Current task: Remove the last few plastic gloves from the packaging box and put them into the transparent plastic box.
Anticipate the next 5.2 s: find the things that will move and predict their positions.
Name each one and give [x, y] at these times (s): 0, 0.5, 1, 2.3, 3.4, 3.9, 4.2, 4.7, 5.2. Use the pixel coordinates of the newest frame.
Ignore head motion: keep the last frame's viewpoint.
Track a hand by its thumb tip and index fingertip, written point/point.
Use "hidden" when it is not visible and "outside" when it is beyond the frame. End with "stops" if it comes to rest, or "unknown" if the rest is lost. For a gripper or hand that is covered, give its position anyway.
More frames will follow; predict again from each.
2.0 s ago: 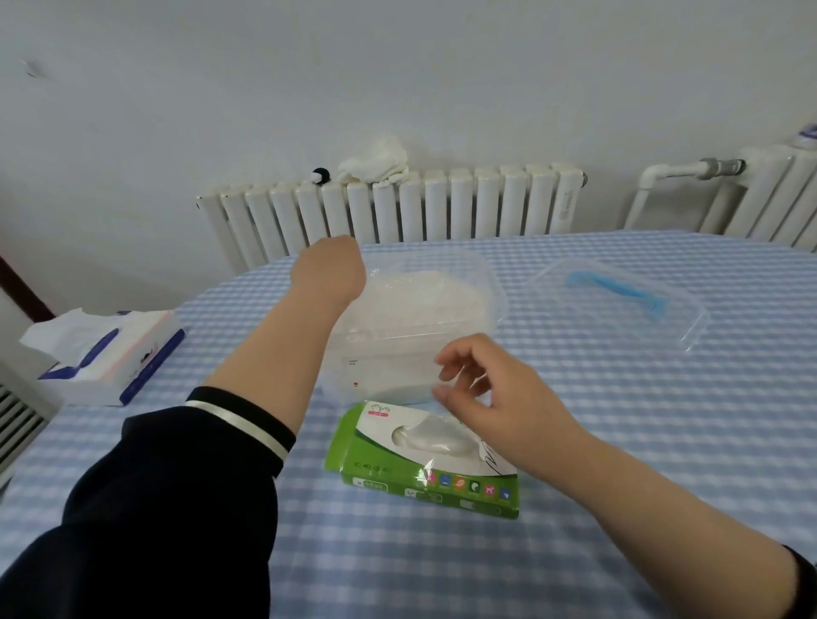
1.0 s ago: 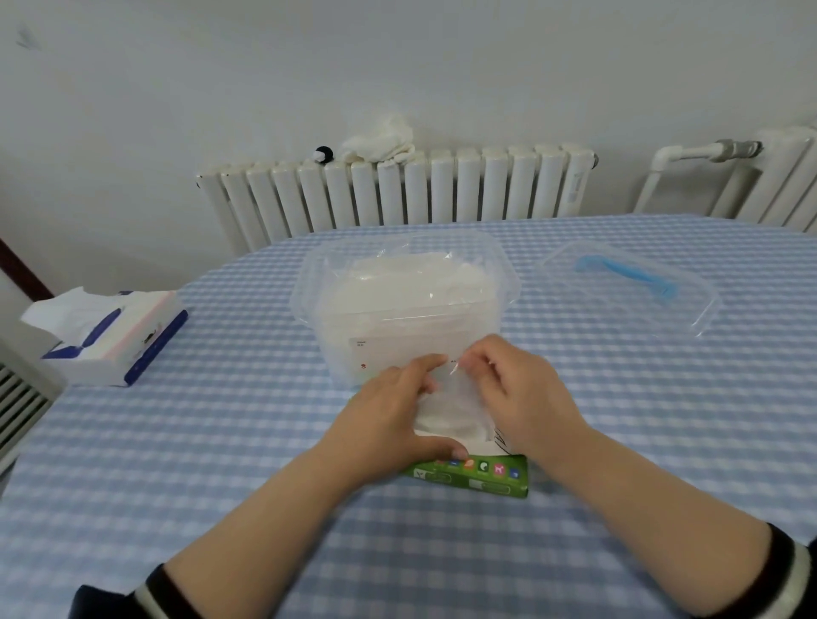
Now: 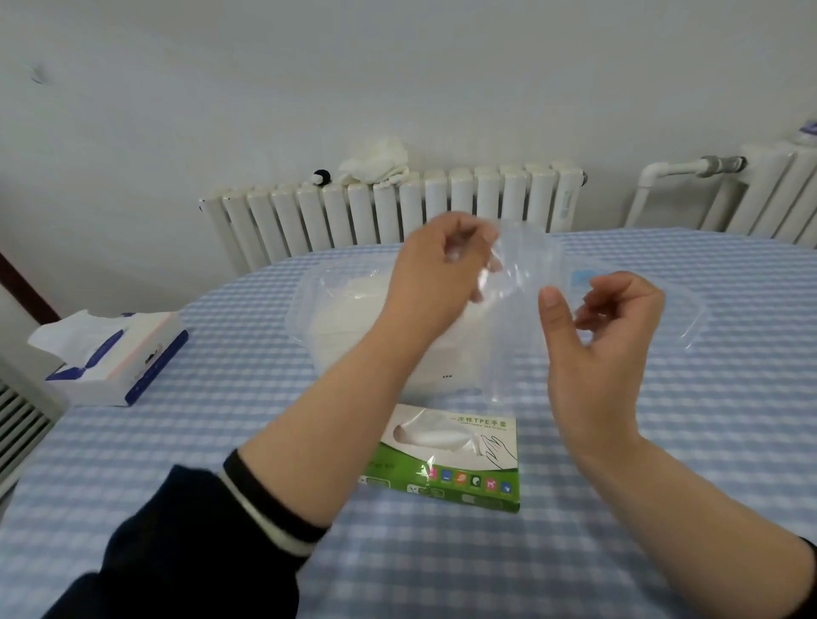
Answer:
green glove packaging box: [431, 459] [431, 459] [431, 459] [431, 459] [431, 459] [431, 459] [432, 468] [429, 476] [434, 466]
clear plastic glove: [513, 287] [409, 284] [409, 284] hidden hidden hidden hidden hidden hidden
clear plastic glove: [438, 433] [438, 433] [421, 426] [500, 336] [389, 289] stops
clear plastic glove: hidden hidden hidden [442, 438] [442, 438] [434, 425] [412, 419] [437, 400] [488, 337]
left hand: [482, 227]/[491, 233] [339, 259]/[342, 236] [423, 309]/[423, 312] [489, 308]/[490, 319] [343, 258]/[357, 240] [401, 250]/[412, 248] [454, 441]/[443, 379] [453, 465]/[433, 382] [479, 355]/[468, 345]
right hand: [545, 289]/[592, 284] [425, 404]/[420, 386] [420, 421]/[409, 392] [552, 295]/[554, 312] [422, 425]/[424, 395] [419, 433]/[419, 404] [424, 414]/[431, 414] [480, 337]/[482, 351] [545, 293]/[548, 308]

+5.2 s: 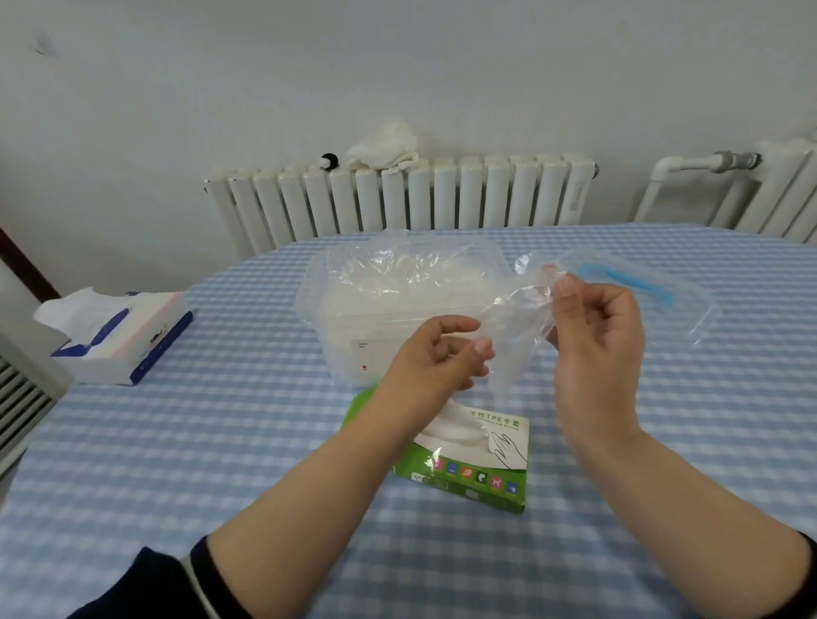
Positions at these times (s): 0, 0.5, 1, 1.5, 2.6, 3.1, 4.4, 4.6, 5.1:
clear plastic glove: [514, 319] [576, 289] [476, 259] [419, 271] [419, 271] [419, 271] hidden hidden hidden
clear plastic glove: [449, 426] [449, 426] [449, 426] [449, 426] [450, 412] [466, 344] [420, 267] [420, 267] [445, 290]
left hand: [493, 342]/[480, 333] [522, 267]/[522, 275] [412, 210]/[422, 199] [368, 262]/[371, 253] [464, 462]/[446, 359] [455, 410]/[445, 383] [343, 249]/[348, 232] [350, 238]/[372, 219] [417, 315]/[426, 293]
right hand: [563, 281]/[565, 296] [640, 260]/[626, 279] [588, 268]/[637, 251] [489, 328]/[509, 302] [451, 372]/[466, 379] [503, 284]/[515, 312] [446, 376]/[449, 371] [444, 378]/[445, 374] [437, 379]/[438, 370]

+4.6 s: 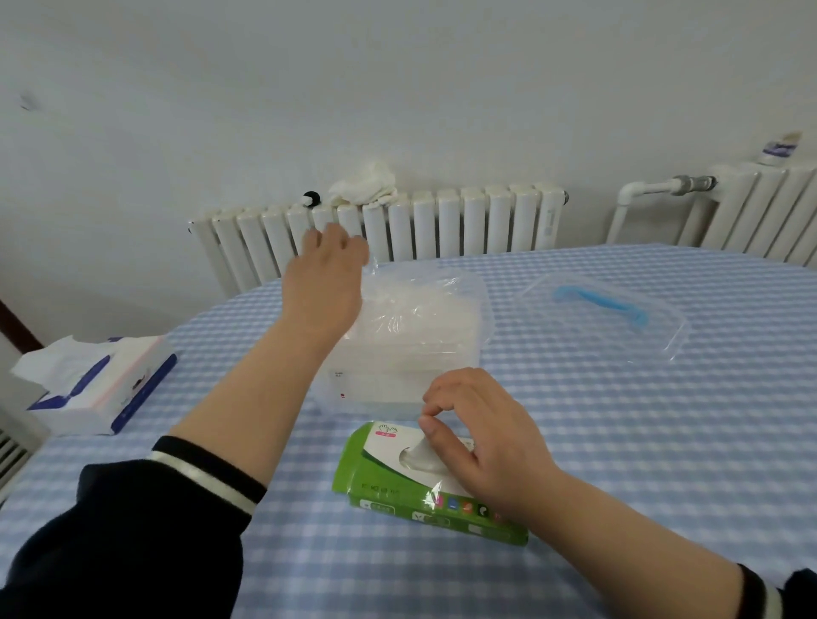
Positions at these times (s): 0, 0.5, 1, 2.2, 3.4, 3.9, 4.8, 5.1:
clear plastic glove: [402, 304] [426, 321] [427, 318] hidden hidden hidden hidden hidden
clear plastic glove: [425, 456] [425, 456] [425, 456] [434, 431] [409, 296] [387, 311] [387, 341] [387, 341]
left hand: [331, 277]/[352, 258] [401, 347]/[409, 324] [390, 321]/[421, 302] [450, 492]/[431, 407] [372, 242]/[374, 247] [337, 284]/[349, 287] [464, 375]/[434, 386] [419, 485]/[408, 447]
right hand: [426, 412]/[427, 408] [420, 414]/[421, 403] [411, 430]/[408, 413] [449, 372]/[453, 390] [444, 256]/[476, 258] [421, 317]/[423, 305] [423, 437]/[431, 428] [433, 401]/[437, 406]

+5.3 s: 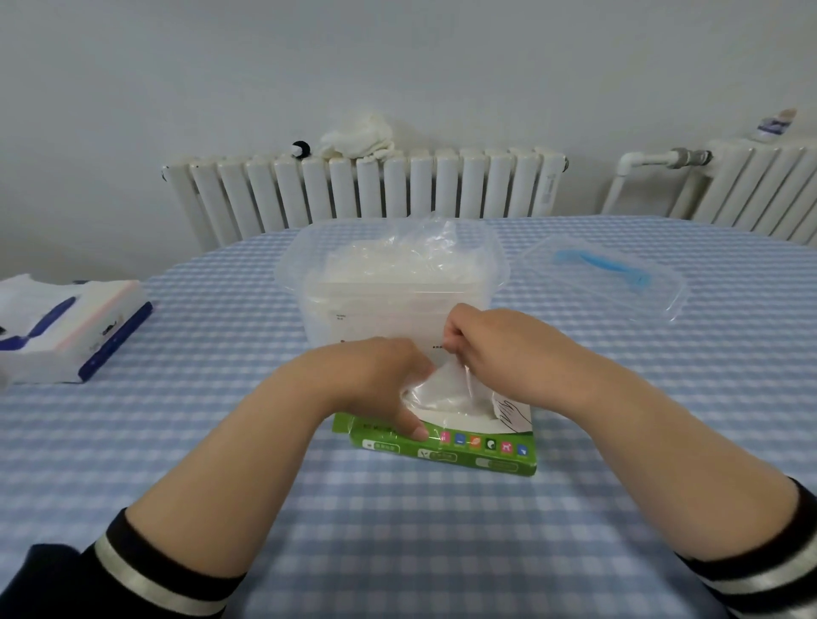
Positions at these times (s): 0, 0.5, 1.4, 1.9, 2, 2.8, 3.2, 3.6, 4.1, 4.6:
clear plastic glove: [451, 385] [462, 333] [470, 239] [410, 254] [410, 254] [410, 254] [410, 254] hidden hidden hidden
clear plastic glove: hidden hidden [453, 392] [453, 392] [453, 392] [440, 398] [445, 382] [473, 315] [474, 238] [458, 188]
left hand: [427, 433]/[414, 392] [430, 428]/[416, 397] [413, 197]/[416, 198] [355, 223]/[333, 194] [351, 224]/[331, 188] [431, 426]/[436, 358] [430, 426]/[425, 379] [436, 413]/[428, 387] [445, 224]/[456, 230] [407, 167]/[403, 163]
right hand: [445, 334]/[453, 344] [470, 258]/[479, 273] [524, 209]/[552, 216] [527, 203]/[544, 190] [491, 234]/[505, 227] [424, 378]/[449, 375] [425, 330]/[440, 335] [491, 226]/[502, 246] [533, 186]/[543, 214] [509, 215]/[523, 214]

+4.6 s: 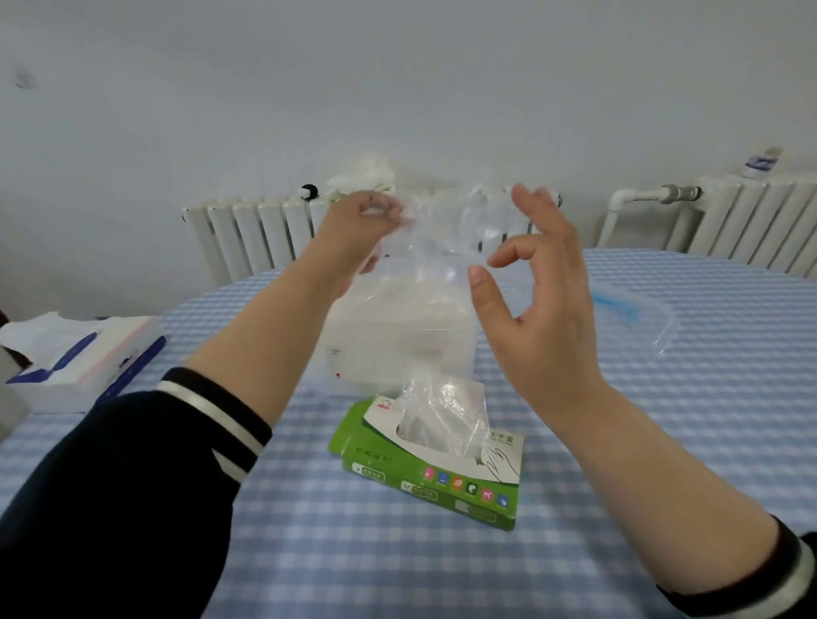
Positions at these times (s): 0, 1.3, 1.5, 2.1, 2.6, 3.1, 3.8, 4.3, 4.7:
clear plastic glove: [440, 236] [410, 286] [410, 286] hidden hidden hidden hidden hidden hidden
clear plastic glove: [443, 413] [443, 413] [443, 413] [433, 419] [445, 404] [459, 313] [467, 252] [402, 287] [402, 287]
left hand: [397, 216]/[392, 213] [379, 308]/[364, 287] [386, 294]/[363, 282] [432, 378]/[419, 358] [449, 461]/[438, 365] [447, 377]/[432, 353] [432, 222]/[461, 222] [367, 267]/[352, 226] [340, 267]/[341, 237]
right hand: [478, 265]/[491, 263] [440, 319]/[445, 305] [433, 324]/[440, 325] [416, 409]/[427, 368] [433, 326]/[454, 343] [505, 248]/[514, 288] [501, 268]/[517, 260] [433, 328]/[435, 319] [411, 341]/[416, 343]

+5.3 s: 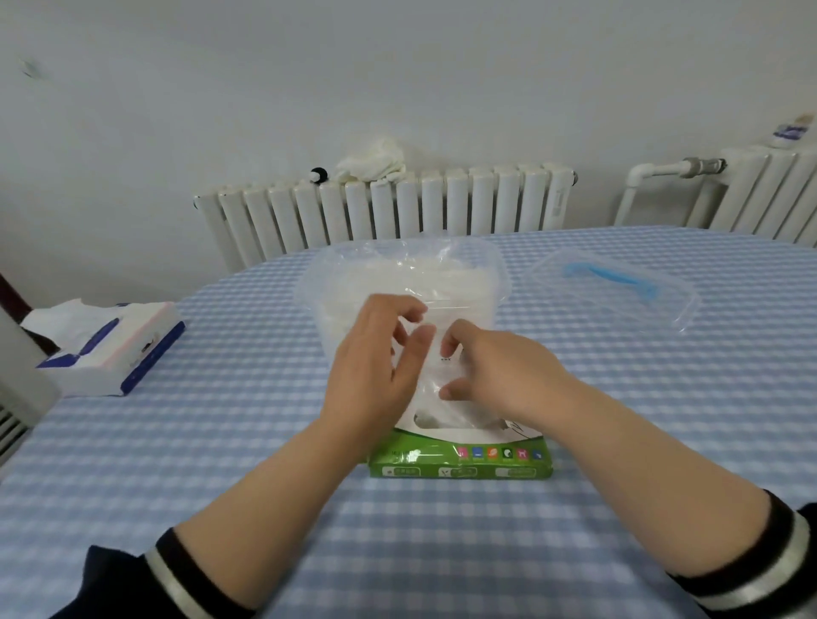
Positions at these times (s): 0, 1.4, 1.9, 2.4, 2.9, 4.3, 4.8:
clear plastic glove: [440, 383] [455, 286] [475, 205] [427, 248] [420, 272] stops
clear plastic glove: hidden [460, 389] [460, 389] [460, 389] [460, 389] [500, 316] [505, 322]
left hand: [426, 320]/[422, 304] [412, 273]/[453, 282] [412, 191]/[431, 167] [385, 229]/[358, 172] [346, 256]/[374, 225] [484, 406]/[459, 354] [454, 312]/[465, 285]
right hand: [432, 384]/[446, 351] [510, 235]/[519, 268] [543, 223]/[574, 205] [537, 227]/[556, 205] [525, 234]/[539, 211] [548, 205]/[550, 216] [537, 224]/[542, 219]

